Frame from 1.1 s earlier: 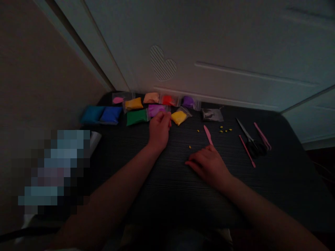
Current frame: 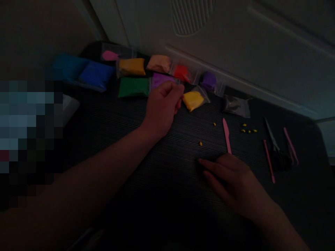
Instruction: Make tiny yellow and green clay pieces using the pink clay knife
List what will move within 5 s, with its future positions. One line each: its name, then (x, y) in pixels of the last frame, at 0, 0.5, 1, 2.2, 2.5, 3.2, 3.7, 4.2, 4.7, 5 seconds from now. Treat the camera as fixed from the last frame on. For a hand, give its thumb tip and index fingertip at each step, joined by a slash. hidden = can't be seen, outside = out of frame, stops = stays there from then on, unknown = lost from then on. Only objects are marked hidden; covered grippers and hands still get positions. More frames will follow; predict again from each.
right hand: (208, 177)/(198, 163) (203, 179)/(195, 161) (197, 187)/(194, 161) (199, 190)/(194, 164) (194, 185)/(192, 158) (203, 190)/(201, 168) (193, 187)/(194, 161) (197, 191)/(195, 167) (191, 181)/(193, 156) (206, 177)/(205, 160)

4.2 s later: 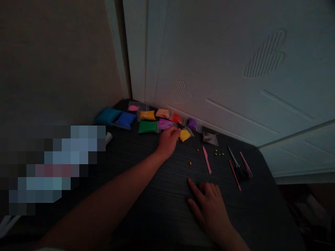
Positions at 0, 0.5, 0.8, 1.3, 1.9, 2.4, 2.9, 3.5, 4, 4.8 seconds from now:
pink plastic clay knife: (207, 160) (207, 160) (207, 160) (207, 160) (210, 154) (209, 159) (210, 157) stops
left hand: (180, 130)/(179, 136) (180, 129)/(180, 136) (181, 129)/(180, 137) (179, 131)/(178, 137) (188, 160)/(187, 160) (187, 176)/(188, 174) (191, 145)/(187, 144) (192, 151)/(191, 152) (189, 156)/(191, 154) (187, 154)/(194, 149)
right hand: (192, 199)/(189, 180) (187, 190)/(187, 172) (197, 187)/(195, 174) (211, 169)/(211, 164) (212, 161)/(211, 164) (214, 164)/(212, 166) (215, 164)/(213, 166) (217, 162)/(215, 162) (215, 162)/(213, 161) (215, 161)/(213, 161)

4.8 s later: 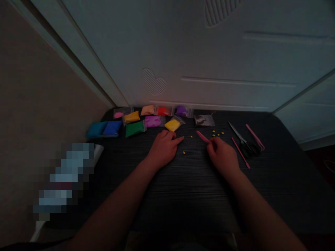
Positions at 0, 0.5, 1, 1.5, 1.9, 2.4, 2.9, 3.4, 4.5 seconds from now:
left hand: (178, 144)/(185, 138) (177, 145)/(186, 144) (179, 144)/(182, 140) (182, 143)/(183, 142) (182, 141)/(181, 141) (185, 139)/(177, 142) (183, 137)/(176, 138) (186, 143)/(176, 140) (185, 142)/(177, 139)

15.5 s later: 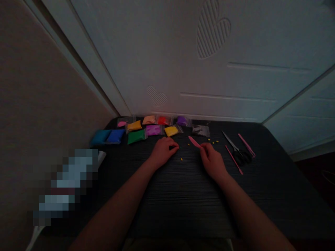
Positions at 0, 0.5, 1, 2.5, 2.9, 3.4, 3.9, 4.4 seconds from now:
pink plastic clay knife: (196, 144) (194, 145) (193, 145) (185, 150) (185, 151) (184, 150) (196, 144) (197, 146)
right hand: (202, 149)/(200, 147) (200, 151)/(197, 149) (198, 152)/(197, 149) (191, 157)/(188, 152) (191, 157)/(188, 153) (191, 158)/(187, 153) (202, 150)/(199, 146) (203, 152)/(201, 146)

